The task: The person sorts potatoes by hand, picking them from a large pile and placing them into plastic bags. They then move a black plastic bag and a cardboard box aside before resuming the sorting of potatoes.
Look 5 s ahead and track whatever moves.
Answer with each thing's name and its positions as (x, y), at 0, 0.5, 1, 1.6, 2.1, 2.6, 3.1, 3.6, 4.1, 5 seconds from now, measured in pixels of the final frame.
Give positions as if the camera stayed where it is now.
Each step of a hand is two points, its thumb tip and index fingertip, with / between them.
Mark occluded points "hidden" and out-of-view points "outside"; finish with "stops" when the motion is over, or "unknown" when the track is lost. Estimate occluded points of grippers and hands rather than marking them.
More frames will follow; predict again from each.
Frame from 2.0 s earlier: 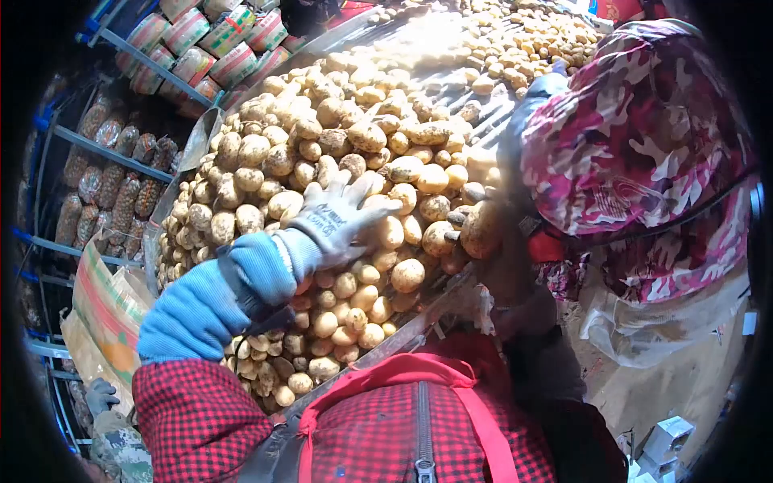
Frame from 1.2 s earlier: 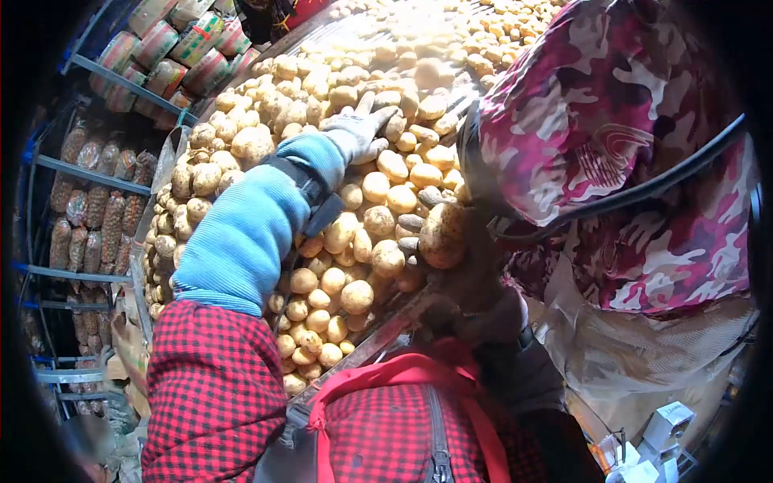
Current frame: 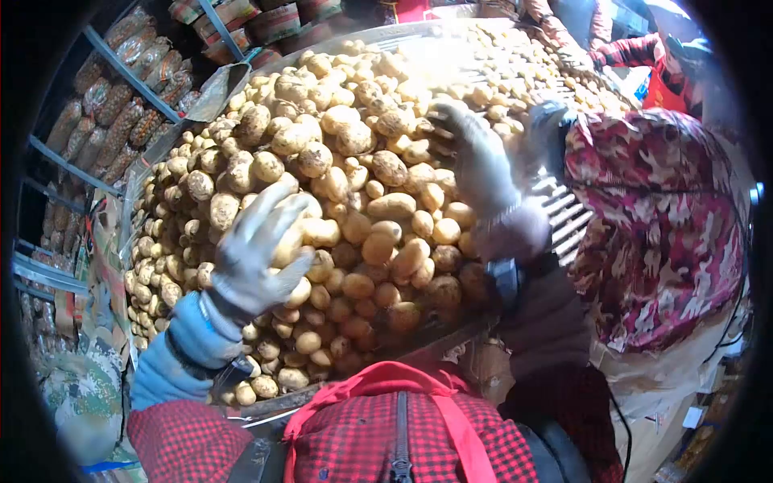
large round brown potato: (285, 243) (242, 242) (242, 236) (244, 238) (395, 311) (487, 364) (484, 482) hidden hidden hidden
large oblong yellow potato: hidden (417, 134) (416, 137) (378, 141) (448, 237) (502, 320) (508, 472) hidden hidden hidden
left hand: (308, 255)/(305, 199) (267, 253)/(256, 210) (264, 244)/(254, 204) (268, 244)/(256, 200) (383, 349)/(404, 323) (359, 326)/(384, 299) (358, 316)/(385, 294) (359, 310)/(385, 290) (352, 310)/(379, 294) (294, 340)/(313, 325)
right hand: (452, 114)/(436, 109) (406, 93)/(403, 89) (423, 99)/(422, 97) (391, 138)/(373, 131) (426, 290)/(391, 270) (531, 348)/(506, 316) outside/(513, 466) outside (505, 471)/(506, 448) (370, 377)/(363, 354)

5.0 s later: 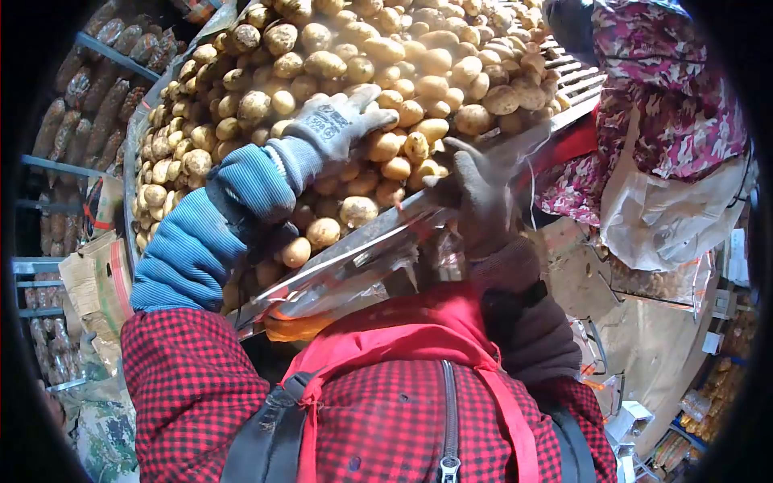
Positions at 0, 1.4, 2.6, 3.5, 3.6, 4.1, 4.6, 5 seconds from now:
left hand: (366, 141)/(391, 114) (383, 108)/(386, 78) (215, 200)/(202, 180) (216, 233)/(202, 199) (193, 222)/(176, 193) (169, 280)/(153, 267) (202, 261)/(195, 242) (184, 302)/(178, 288)
right hand: (465, 152)/(449, 140) (407, 155)/(397, 116) (312, 133)/(282, 154) (311, 132)/(274, 157) (311, 138)/(279, 163) (299, 193)/(285, 151) (297, 207)/(278, 151) (291, 208)/(276, 149)

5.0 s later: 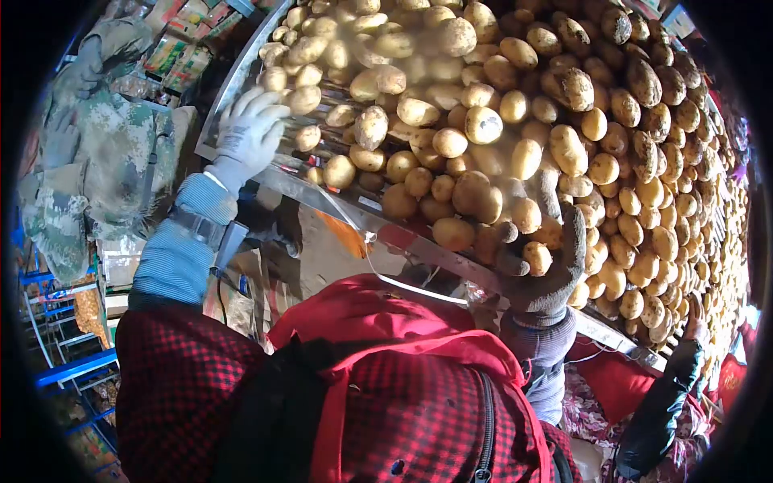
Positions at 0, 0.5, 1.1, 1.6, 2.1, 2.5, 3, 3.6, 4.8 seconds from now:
small oval blemished potato: (536, 258) (536, 257) (534, 261) (527, 271) (529, 271) (529, 272) (534, 270) stops
small round tan potato: (524, 215) (523, 215) (525, 219) hidden hidden hidden (524, 234) (527, 229) (528, 228)
left hand: (282, 124)/(291, 106) (317, 117)/(325, 96) (355, 130)/(358, 104) (545, 240)/(571, 196) (550, 251)/(578, 183) (540, 241)/(574, 183) (436, 161)/(462, 102) (446, 151)/(481, 138) (430, 201)/(444, 169)
right hand: (516, 242)/(577, 197) (505, 243)/(572, 198) (527, 236)/(562, 198) (547, 247)/(564, 194) (555, 253)/(564, 200) (551, 256)/(560, 204) (506, 250)/(569, 214) (513, 240)/(566, 205) (543, 247)/(553, 200)

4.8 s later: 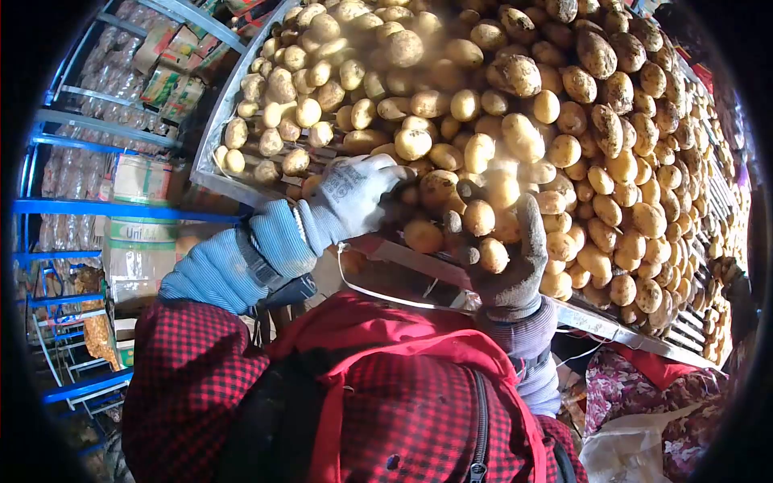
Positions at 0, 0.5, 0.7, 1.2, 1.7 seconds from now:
small oval blemished potato: (493, 255) (491, 248) (489, 245) (510, 296) (539, 301)
small round tan potato: (478, 217) (477, 208) (498, 228) (544, 275) (566, 288)
small yellow potato: (500, 190) (498, 180) (518, 194) (563, 232) (602, 270)
small pale yellow potato: (413, 142) (404, 136) (476, 157) (544, 215) (586, 260)
left hand: (394, 205)/(404, 174) (414, 154)/(415, 120) (463, 190)/(481, 128) (519, 302)/(578, 281) (546, 236)/(596, 203)
right hand: (495, 234)/(503, 186) (537, 207)/(502, 172) (538, 200)/(489, 177) (576, 267)/(556, 227) (615, 289)/(599, 232)

